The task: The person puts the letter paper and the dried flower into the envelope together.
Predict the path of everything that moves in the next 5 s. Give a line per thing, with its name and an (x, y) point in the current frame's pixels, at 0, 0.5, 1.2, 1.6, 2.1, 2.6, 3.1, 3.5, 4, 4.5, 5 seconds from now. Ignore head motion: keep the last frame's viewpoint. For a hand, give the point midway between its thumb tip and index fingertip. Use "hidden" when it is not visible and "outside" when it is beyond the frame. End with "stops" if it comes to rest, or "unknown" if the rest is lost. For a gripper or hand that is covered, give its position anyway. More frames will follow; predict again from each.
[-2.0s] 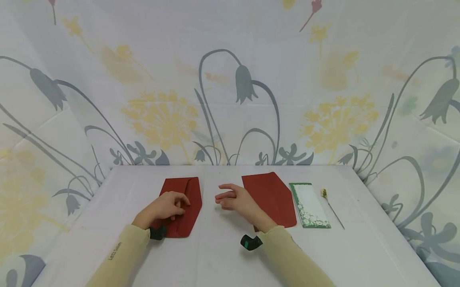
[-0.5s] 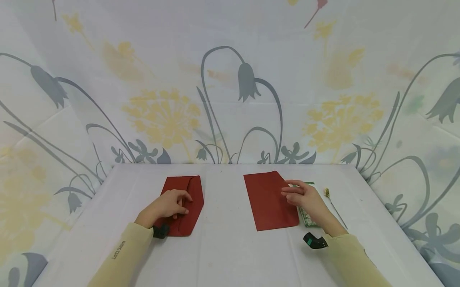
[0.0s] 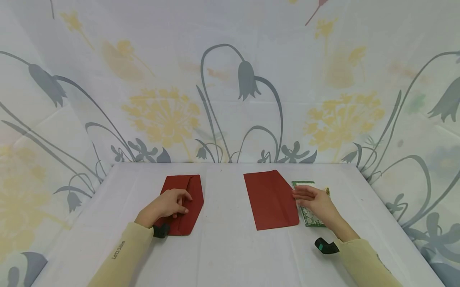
left hand: (192, 205) (192, 205) (192, 205) (197, 203) (222, 198) (248, 195) (259, 196) (261, 200) (267, 199) (267, 194) (270, 195)
right hand: (296, 194) (292, 201) (284, 213) (283, 216) stops

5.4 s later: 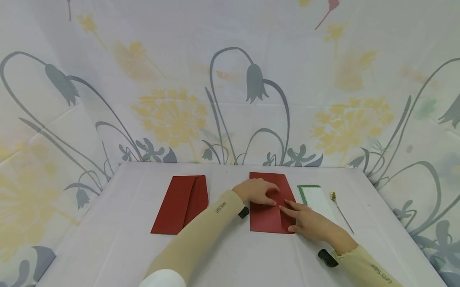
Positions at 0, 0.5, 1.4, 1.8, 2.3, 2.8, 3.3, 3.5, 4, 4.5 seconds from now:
right hand: (285, 217) (285, 217) (284, 219) (284, 219) (284, 219) (284, 219) (296, 209) (312, 201) (330, 201) (323, 206)

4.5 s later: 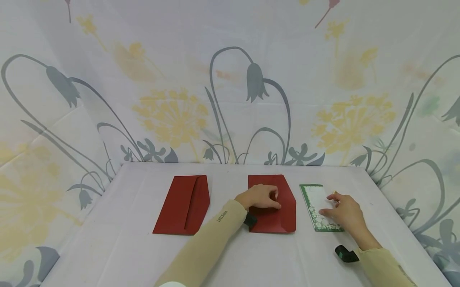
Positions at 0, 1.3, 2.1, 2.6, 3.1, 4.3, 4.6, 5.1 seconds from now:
green-bordered letter paper: (321, 207) (322, 207) (306, 196) (298, 200) (292, 202) (285, 205) (286, 204) (287, 202)
right hand: (325, 205) (331, 202) (316, 192) (308, 197) (302, 200) (292, 202) stops

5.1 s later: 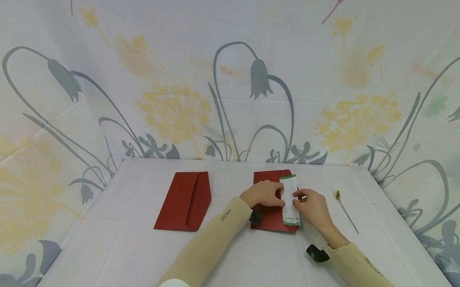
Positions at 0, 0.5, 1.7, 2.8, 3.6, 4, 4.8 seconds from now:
right hand: (296, 198) (289, 196) (285, 198) (287, 192) (302, 195) (329, 193) (344, 205)

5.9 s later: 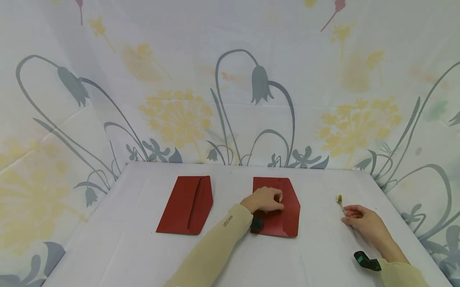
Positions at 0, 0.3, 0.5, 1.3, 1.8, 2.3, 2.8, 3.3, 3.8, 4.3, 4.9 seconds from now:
dried flower: (346, 215) (346, 216) (344, 215) (343, 211) (345, 207) (334, 205) (315, 204) (302, 200) (289, 200) (287, 203) (282, 203)
right hand: (344, 212) (344, 213) (344, 213) (344, 210) (345, 206) (333, 204) (315, 203) (302, 198) (291, 198) (288, 201) (284, 201)

